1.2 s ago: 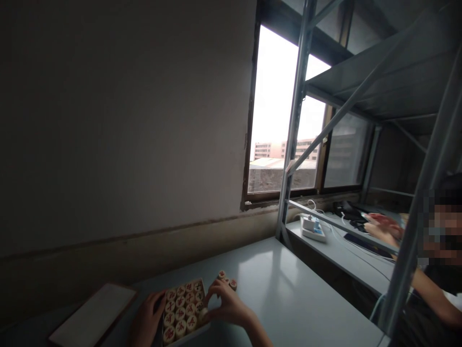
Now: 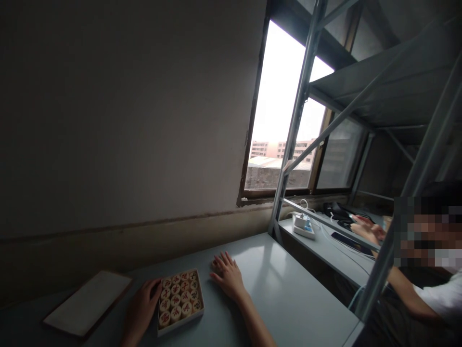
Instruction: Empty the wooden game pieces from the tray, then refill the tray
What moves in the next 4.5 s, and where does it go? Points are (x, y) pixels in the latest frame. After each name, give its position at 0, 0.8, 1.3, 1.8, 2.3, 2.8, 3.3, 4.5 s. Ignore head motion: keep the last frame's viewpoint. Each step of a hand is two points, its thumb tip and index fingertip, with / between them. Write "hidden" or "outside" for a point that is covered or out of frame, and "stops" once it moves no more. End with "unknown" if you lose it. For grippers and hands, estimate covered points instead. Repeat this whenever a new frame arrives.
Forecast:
round wooden game piece: (214, 264) (213, 266) hidden hidden hidden (241, 257) stops
round wooden game piece: (218, 272) (217, 273) hidden hidden hidden (245, 262) stops
right hand: (213, 272)/(216, 255) (222, 286)/(217, 258) (209, 277)/(205, 255) (215, 270)/(206, 264) (243, 263)/(234, 254) (216, 266)/(204, 255) (189, 278)/(181, 275) (219, 262)/(216, 254)

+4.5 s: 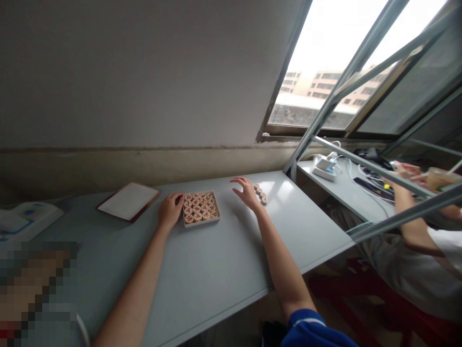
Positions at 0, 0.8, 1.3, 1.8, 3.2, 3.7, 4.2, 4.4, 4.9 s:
round wooden game piece: hidden (206, 197) (256, 189) stops
round wooden game piece: hidden hidden hidden (205, 209) (257, 195) stops
round wooden game piece: hidden hidden hidden hidden hidden hidden (208, 213) (213, 207) (264, 199)
right hand: (234, 188)/(231, 182) (207, 202)/(202, 197) (255, 191)/(255, 185) (207, 212)/(201, 209) (255, 195)/(257, 185) (225, 205)/(219, 198) (208, 219)/(206, 213) (212, 213)/(213, 207) (261, 199)/(260, 194)

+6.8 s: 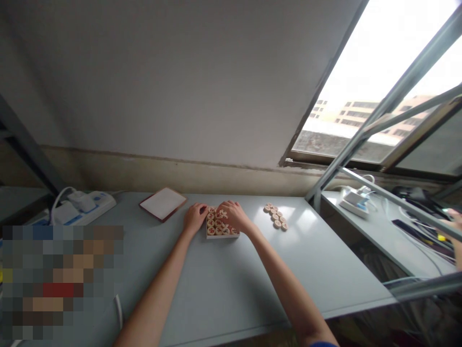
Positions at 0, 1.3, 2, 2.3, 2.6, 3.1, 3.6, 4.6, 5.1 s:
round wooden game piece: hidden hidden hidden hidden (220, 227) (268, 226) (270, 226) stops
round wooden game piece: hidden hidden hidden hidden hidden hidden hidden (218, 205) (260, 207)
right hand: (220, 219)/(218, 213) (248, 213)/(249, 209) (271, 217)/(270, 214) (227, 228)/(221, 223) (222, 232)/(216, 225) (266, 226)/(266, 223) (259, 223)/(251, 217) (219, 209)/(217, 203) (260, 208)/(258, 203)

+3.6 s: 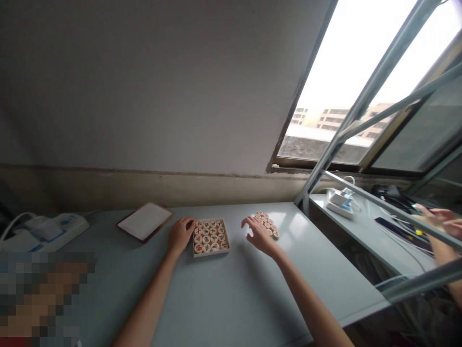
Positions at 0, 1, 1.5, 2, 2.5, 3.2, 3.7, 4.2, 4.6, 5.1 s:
round wooden game piece: hidden (205, 217) (250, 215) (250, 216) hidden hidden hidden hidden hidden hidden
round wooden game piece: hidden hidden hidden (198, 227) (245, 220) (251, 221) (251, 221) hidden hidden hidden
round wooden game piece: hidden hidden hidden hidden hidden (199, 233) (214, 228) (250, 228) (252, 226) hidden
right hand: (250, 233)/(242, 227) (207, 222)/(206, 215) (251, 216)/(248, 211) (201, 234)/(195, 227) (247, 220)/(246, 218) (203, 237)/(197, 233) (213, 234)/(212, 225) (251, 227)/(251, 212) (251, 226)/(248, 218) (255, 225)/(246, 219)

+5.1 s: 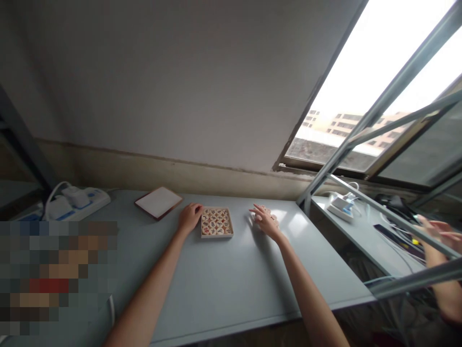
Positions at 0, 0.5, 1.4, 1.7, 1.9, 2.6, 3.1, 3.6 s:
right hand: (257, 219)/(249, 212) (211, 232)/(205, 227) (248, 227)/(245, 220) (227, 217)/(225, 214) (229, 216)/(227, 214) (225, 215)/(226, 212) (228, 213)/(227, 212) (227, 217)/(225, 215)

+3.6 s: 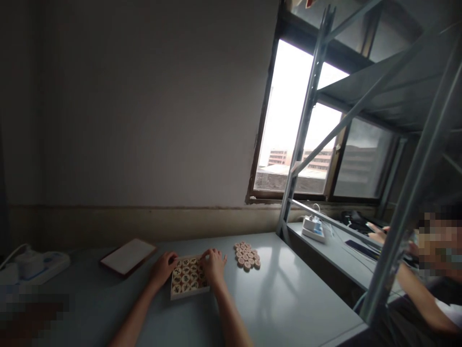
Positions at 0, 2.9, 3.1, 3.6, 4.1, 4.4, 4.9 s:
round wooden game piece: (205, 257) (232, 250) (232, 250) hidden hidden hidden hidden
round wooden game piece: hidden (203, 267) (203, 269) (232, 252) (230, 253) (230, 253) hidden
round wooden game piece: hidden hidden hidden hidden (201, 274) (203, 272) (221, 261)
right hand: (204, 258)/(202, 256) (199, 269)/(200, 267) (199, 269)/(201, 267) (233, 250)/(232, 248) (201, 275)/(200, 270) (200, 274)/(201, 269) (220, 257)/(222, 254)

